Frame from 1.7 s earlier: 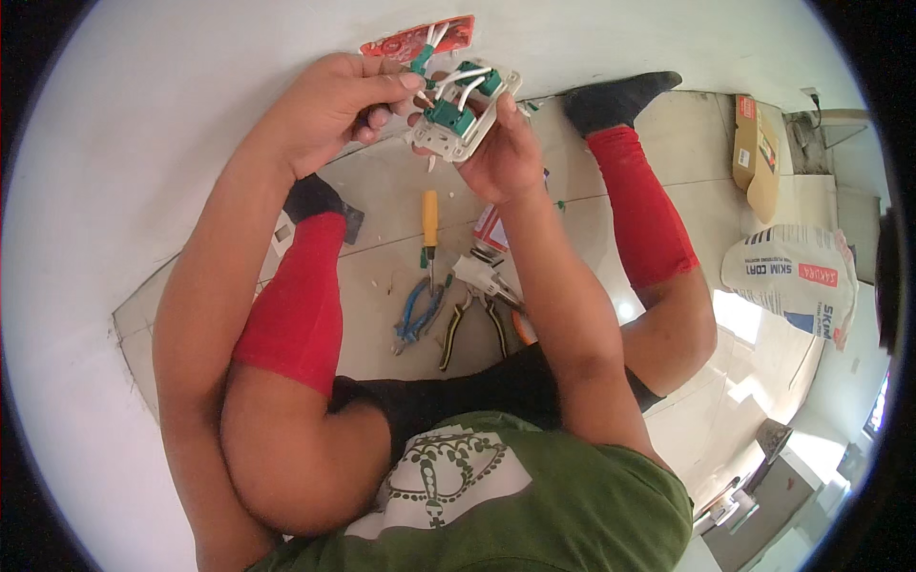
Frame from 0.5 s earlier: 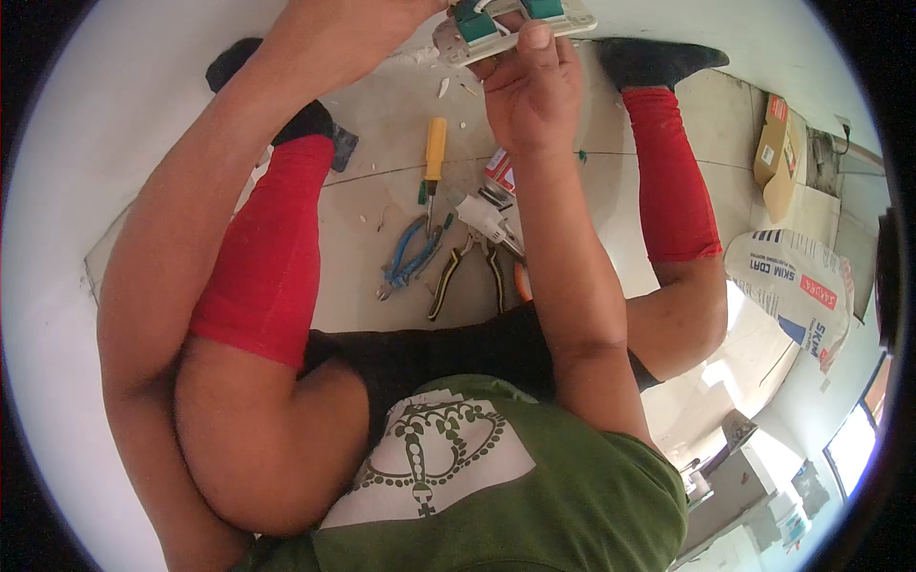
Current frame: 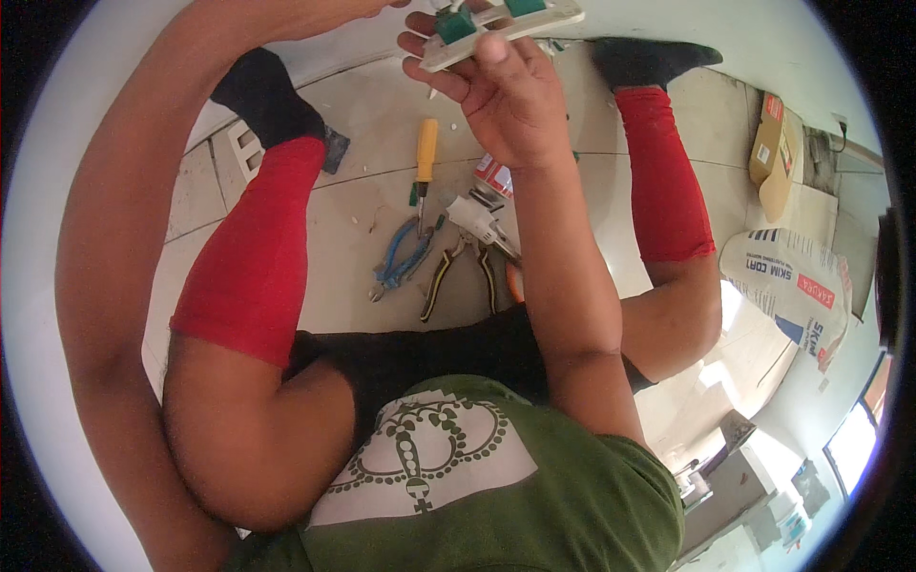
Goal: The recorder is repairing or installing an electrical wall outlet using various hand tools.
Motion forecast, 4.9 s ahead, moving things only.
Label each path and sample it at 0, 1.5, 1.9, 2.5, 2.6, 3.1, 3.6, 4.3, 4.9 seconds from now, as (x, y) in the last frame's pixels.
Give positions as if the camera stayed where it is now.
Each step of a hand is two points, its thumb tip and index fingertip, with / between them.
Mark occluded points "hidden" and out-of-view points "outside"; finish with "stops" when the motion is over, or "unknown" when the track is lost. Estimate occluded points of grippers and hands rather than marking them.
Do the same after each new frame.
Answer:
left hand: outside outside/(411, 8) outside/(409, 11) (430, 6)/(415, 13) (425, 4)/(408, 12) outside outside outside/(414, 2) outside
right hand: (495, 8)/(450, 4) (523, 34)/(458, 12) (463, 58)/(455, 23) (475, 34)/(441, 26) (466, 33)/(441, 25) (458, 50)/(449, 21) (464, 18)/(439, 28) (472, 56)/(448, 22) (454, 59)/(449, 23)

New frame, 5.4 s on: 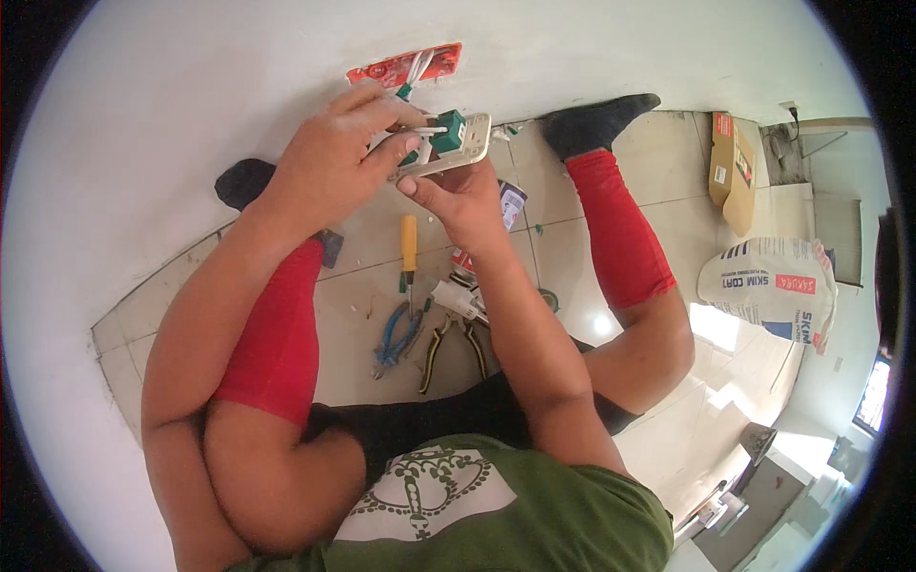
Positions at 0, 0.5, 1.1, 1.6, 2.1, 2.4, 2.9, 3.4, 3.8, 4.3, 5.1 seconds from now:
white outlet with green socket modules: (441, 144) (410, 152) (434, 149) (434, 149) (422, 153) (430, 138) stops
white wires with green tape: (406, 87) (383, 91) (406, 74) (416, 69) (416, 71) (396, 89) stops
butane gas canister: (508, 206) (508, 206) (508, 206) (508, 206) (508, 206) (508, 206) (508, 206) (508, 206) (508, 206) (508, 206) (561, 327)
gas torch head: (457, 299) (457, 299) (457, 299) (457, 299) (457, 299) (457, 299) (457, 299) (457, 299) (457, 299) (457, 299) (517, 342)
left hand: (411, 136)/(407, 123) (370, 141)/(380, 131) (407, 126)/(405, 129) (409, 134)/(403, 137) (403, 113)/(402, 115) (322, 104)/(326, 100) (382, 227)/(374, 210) (365, 273)/(353, 256) (350, 267)/(339, 248) (402, 290)/(400, 270) (491, 330)/(502, 317)
right hand: (400, 186)/(428, 121) (376, 204)/(410, 135) (410, 186)/(443, 110) (413, 190)/(437, 111) (395, 196)/(423, 125) (401, 205)/(421, 169) (404, 251)/(423, 219) (405, 260)/(410, 222) (373, 295)/(380, 290) (422, 274)/(428, 259) (500, 343)/(476, 278)

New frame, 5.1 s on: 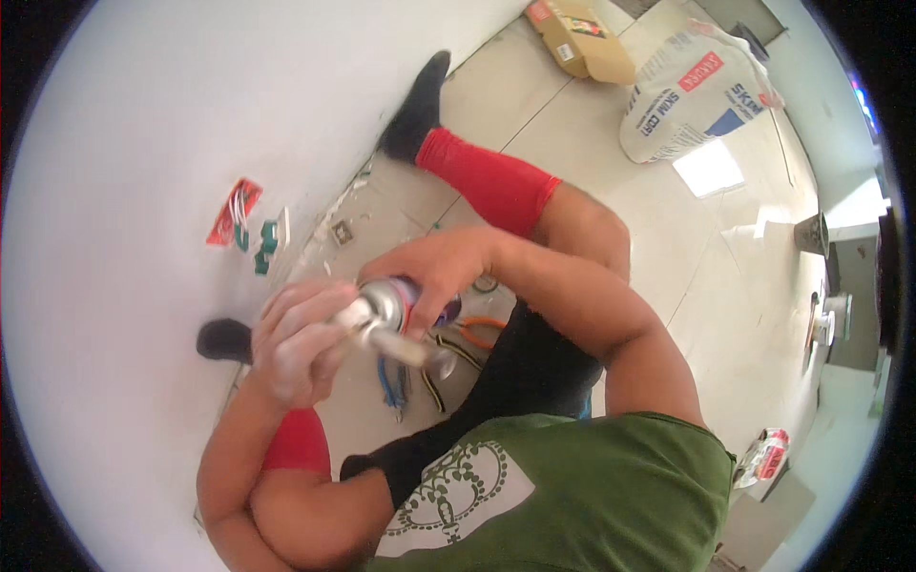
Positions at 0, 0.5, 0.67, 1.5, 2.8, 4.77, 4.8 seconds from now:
butane gas canister: (415, 305) (436, 343) (417, 337) (415, 201) (463, 83) (450, 87) (450, 87)
gas torch head: (389, 337) (330, 309) (265, 287) (382, 104) hidden (492, 100) (492, 100)
left hand: (350, 342)/(339, 331) (270, 308)/(275, 294) (210, 294)/(215, 281) (188, 271)/(196, 253) (234, 269)/(238, 260) (355, 296)/(358, 301) (361, 293)/(364, 297)
right hand: (417, 343)/(377, 307) (408, 373)/(362, 347) (410, 378)/(365, 338) (417, 236)/(381, 156) (445, 109)/(468, 101) (384, 293)/(380, 284) (390, 289)/(384, 281)

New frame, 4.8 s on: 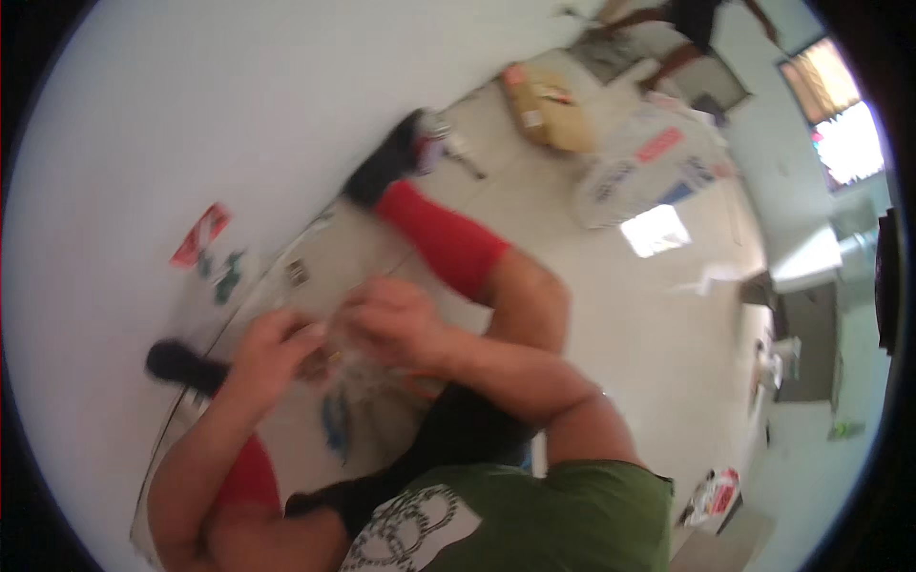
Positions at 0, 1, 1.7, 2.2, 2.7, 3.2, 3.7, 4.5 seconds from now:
white outlet with green socket modules: (232, 277) (232, 277) (232, 277) (203, 285) (201, 279) (203, 279) (198, 284) (204, 277)
white wires with green tape: (205, 260) (205, 260) (205, 260) (185, 255) (182, 253) (182, 254) (176, 260) (183, 256)
left hand: (321, 334)/(322, 338) (215, 223)/(215, 220) (316, 256)/(314, 253) (221, 234)/(226, 227) (226, 223)/(218, 219) (224, 219)/(216, 222) (219, 216)/(222, 224) (227, 223)/(225, 220)
right hand: (349, 333)/(344, 324) (346, 343)/(332, 320) (282, 333)/(243, 294) (383, 329)/(351, 309) (400, 298)/(381, 275) stops

